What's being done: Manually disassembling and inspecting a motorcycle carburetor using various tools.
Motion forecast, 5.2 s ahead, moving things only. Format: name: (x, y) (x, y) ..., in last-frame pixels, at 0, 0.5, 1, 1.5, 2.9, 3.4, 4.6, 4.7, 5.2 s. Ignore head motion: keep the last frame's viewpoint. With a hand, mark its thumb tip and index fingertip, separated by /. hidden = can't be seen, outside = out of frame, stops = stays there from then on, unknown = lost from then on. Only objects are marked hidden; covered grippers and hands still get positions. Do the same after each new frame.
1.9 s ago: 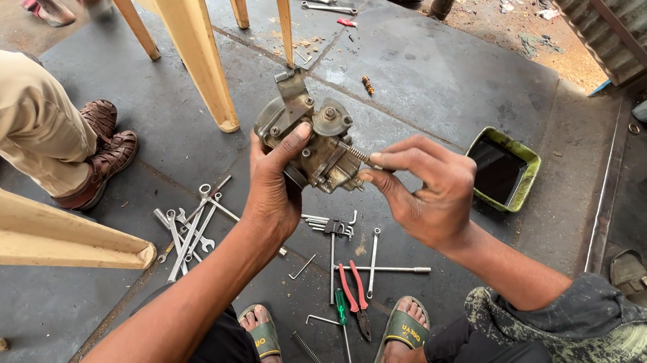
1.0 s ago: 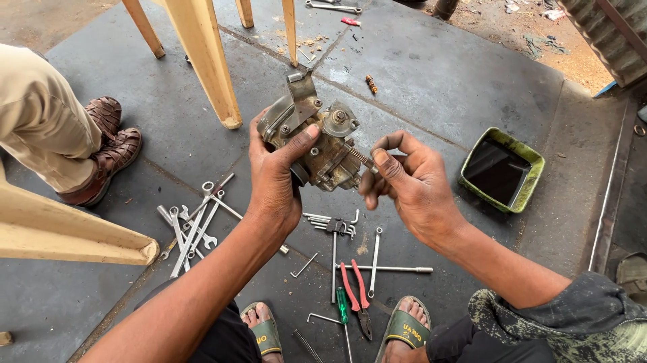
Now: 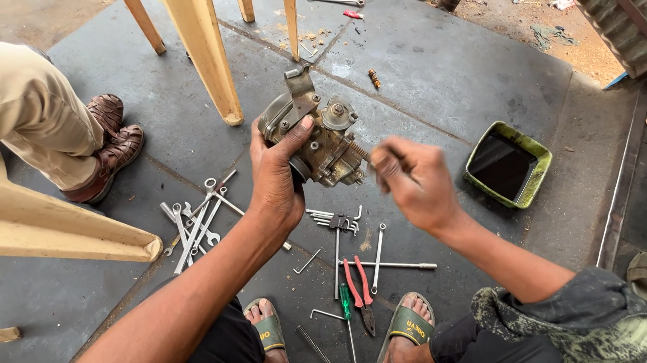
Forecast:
metal carburetor: (314, 138) (314, 136) (327, 145) (330, 149) (332, 156) (335, 164) (338, 158) (338, 158) (338, 147)
idle adjustment screw with spring: (365, 154) (365, 150) (366, 167) (367, 184) (367, 194) (370, 202) (375, 194) (375, 195) (366, 187)
left hand: (310, 121)/(286, 104) (311, 121)/(281, 103) (339, 139)/(293, 106) (348, 151)/(299, 110) (341, 152)/(298, 115) (344, 158)/(308, 130) (349, 152)/(314, 121) (351, 154)/(317, 121) (367, 160)/(310, 108)
right hand: (372, 152)/(375, 175) (368, 158)/(377, 165) (354, 161)/(371, 115) (353, 169)/(370, 133) (357, 180)/(363, 131) (345, 170)/(384, 165) (357, 177)/(369, 140) (361, 178)/(373, 143) (366, 165)/(378, 142)

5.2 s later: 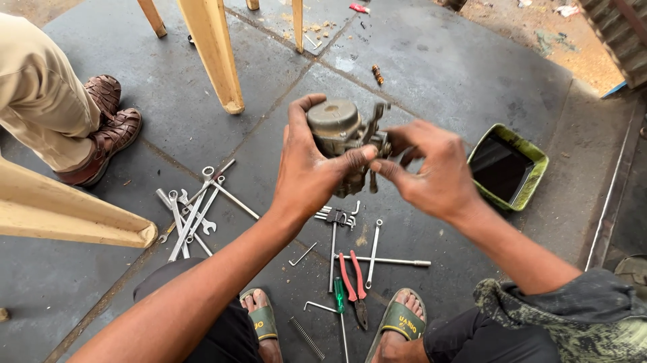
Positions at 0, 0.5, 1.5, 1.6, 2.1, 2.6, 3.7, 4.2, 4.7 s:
metal carburetor: (346, 139) (347, 141) (356, 155) (357, 157) (360, 168) (367, 169) (386, 188) (385, 191) (380, 188)
idle adjustment screw with spring: (373, 182) (374, 184) hidden hidden (412, 137) (420, 130) (452, 160) (450, 158) (438, 156)
left hand: (376, 154)/(319, 98) (375, 151)/(321, 99) (385, 188)/(338, 120) (366, 195)/(324, 116) (380, 213)/(341, 123) (391, 218)/(343, 143) (402, 248)/(363, 184) (403, 246)/(369, 184) (398, 236)/(370, 176)
right hand: (374, 159)/(386, 136) (369, 160)/(389, 138) (385, 170)/(402, 139) (394, 170)/(410, 139) (398, 190)/(405, 177) (397, 215)/(412, 169) (430, 244)/(425, 200) (448, 220)/(434, 224) (438, 205)/(406, 192)

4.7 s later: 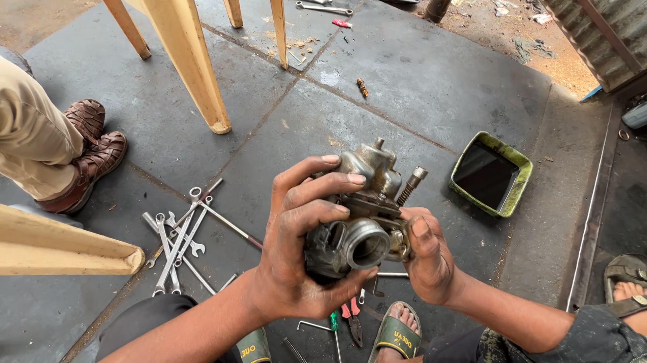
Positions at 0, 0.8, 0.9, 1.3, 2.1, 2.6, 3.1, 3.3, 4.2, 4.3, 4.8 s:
metal carburetor: (360, 213) (349, 196) (350, 194) (348, 196) (349, 193) (352, 199) (348, 196) (343, 199) (327, 194) (326, 192) (333, 185)
idle adjustment screw with spring: (410, 187) (397, 164) (397, 162) (397, 166) (398, 166) (408, 173) (398, 169) (387, 177) (384, 183) (384, 184) (390, 180)
left hand: (377, 267)/(342, 212) (373, 240)/(328, 169) (374, 240)/(328, 170) (371, 240)/(318, 179) (367, 234)/(317, 172) (372, 249)/(321, 191) (364, 227)/(317, 158) (352, 208)/(323, 158) (286, 158)/(324, 172) (274, 148)/(326, 172) (263, 152)/(319, 161)
right hand: (421, 225)/(390, 212) (383, 244)/(375, 201) (382, 243)/(379, 199) (376, 254)/(384, 200) (374, 248)/(384, 202) (382, 255)/(384, 208) (386, 243)/(389, 226) (391, 202)/(389, 240) (380, 203)/(378, 181) (381, 202)/(382, 187) (392, 195)/(396, 188)

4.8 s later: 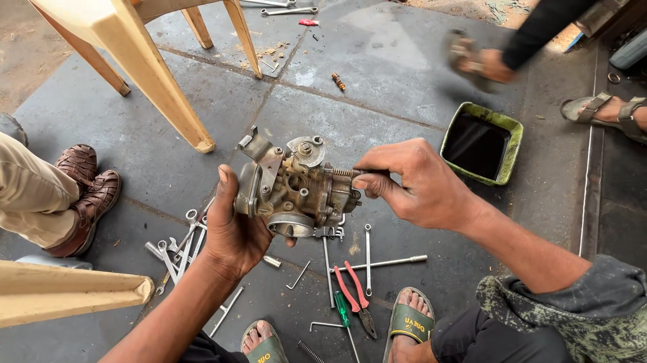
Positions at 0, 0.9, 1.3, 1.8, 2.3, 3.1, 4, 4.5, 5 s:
metal carburetor: (297, 187) (293, 182) (296, 182) (304, 198) (304, 198) (300, 195) (318, 201) (320, 220) (310, 200)
idle adjustment screw with spring: (350, 172) (361, 167) (385, 138) (380, 194) (381, 193) (397, 203) (416, 232) (430, 252) (430, 245)
left hand: (216, 168)/(282, 165) (230, 158)/(279, 158) (232, 160)/(280, 159) (280, 194)/(291, 164) (287, 199)/(292, 165) (316, 232)/(264, 169) (338, 247)/(300, 255) (325, 274)/(291, 303) (318, 262)/(276, 240)
right hand: (352, 187)/(358, 178) (370, 177)/(368, 168) (381, 161)/(375, 148) (327, 205)/(327, 162) (332, 208)/(344, 166) (346, 213)/(350, 153) (390, 186)/(402, 226) (394, 239)/(371, 236) (402, 241)/(364, 203)

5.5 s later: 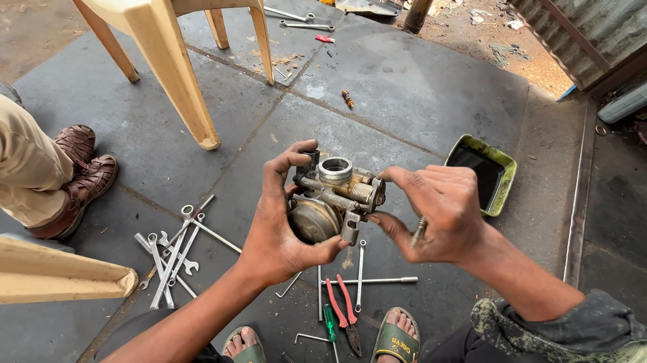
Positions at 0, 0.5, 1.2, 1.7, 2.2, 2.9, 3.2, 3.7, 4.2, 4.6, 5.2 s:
metal carburetor: (332, 199) (324, 189) (332, 198) (331, 204) (327, 202) (327, 205) (327, 207) (320, 196) (305, 182) stops
idle adjustment screw with spring: (420, 231) (432, 220) (408, 189) (410, 198) (391, 199) (399, 203) (390, 204) (382, 169) (374, 167) (362, 159) (360, 163)
left hand: (346, 244)/(307, 158) (351, 239)/(289, 165) (344, 224)/(304, 155) (309, 192)/(312, 167) (311, 192)/(310, 167) (310, 188)/(313, 169) (312, 191)/(316, 173) (297, 177)/(305, 167) (262, 162)/(295, 152) (263, 161)/(288, 141) (266, 164)/(289, 146)
right hand: (365, 215)/(382, 176) (382, 223)/(384, 183) (376, 177)/(385, 182) (366, 208)/(353, 158) (348, 207)/(371, 183) (360, 214)/(348, 170) (353, 211)/(355, 175) (377, 180)/(378, 167) (373, 177)/(371, 163) (366, 170)/(365, 160) (369, 174)/(363, 159)

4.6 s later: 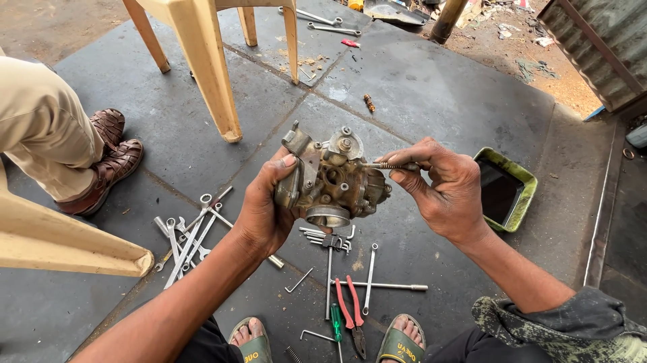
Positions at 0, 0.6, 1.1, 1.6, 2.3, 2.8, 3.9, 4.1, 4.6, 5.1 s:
metal carburetor: (331, 179) (333, 182) (335, 208) (347, 219) (341, 209) (339, 205) (341, 207) (339, 207) (342, 202) (336, 202)
idle adjustment screw with spring: (388, 165) (385, 168) (382, 195) hidden hidden hidden (379, 214) (377, 210) (380, 202) (394, 168)
left hand: (292, 159)/(315, 141) (294, 162)/(316, 147) (299, 186)/(319, 173) (315, 188)/(336, 180) (332, 179)/(330, 168) (353, 194)/(343, 178) (341, 170)/(334, 189) (337, 169)/(335, 187) (342, 168)/(328, 181) (337, 167)/(319, 185)
right hand: (392, 176)/(392, 167) (394, 181)/(389, 165) (380, 205)/(376, 180) (375, 224)/(364, 175) (358, 213)/(360, 174) (349, 205)/(346, 172) (363, 206)/(351, 174) (378, 212)/(381, 207) (376, 221)/(397, 203) (394, 189)/(378, 170)

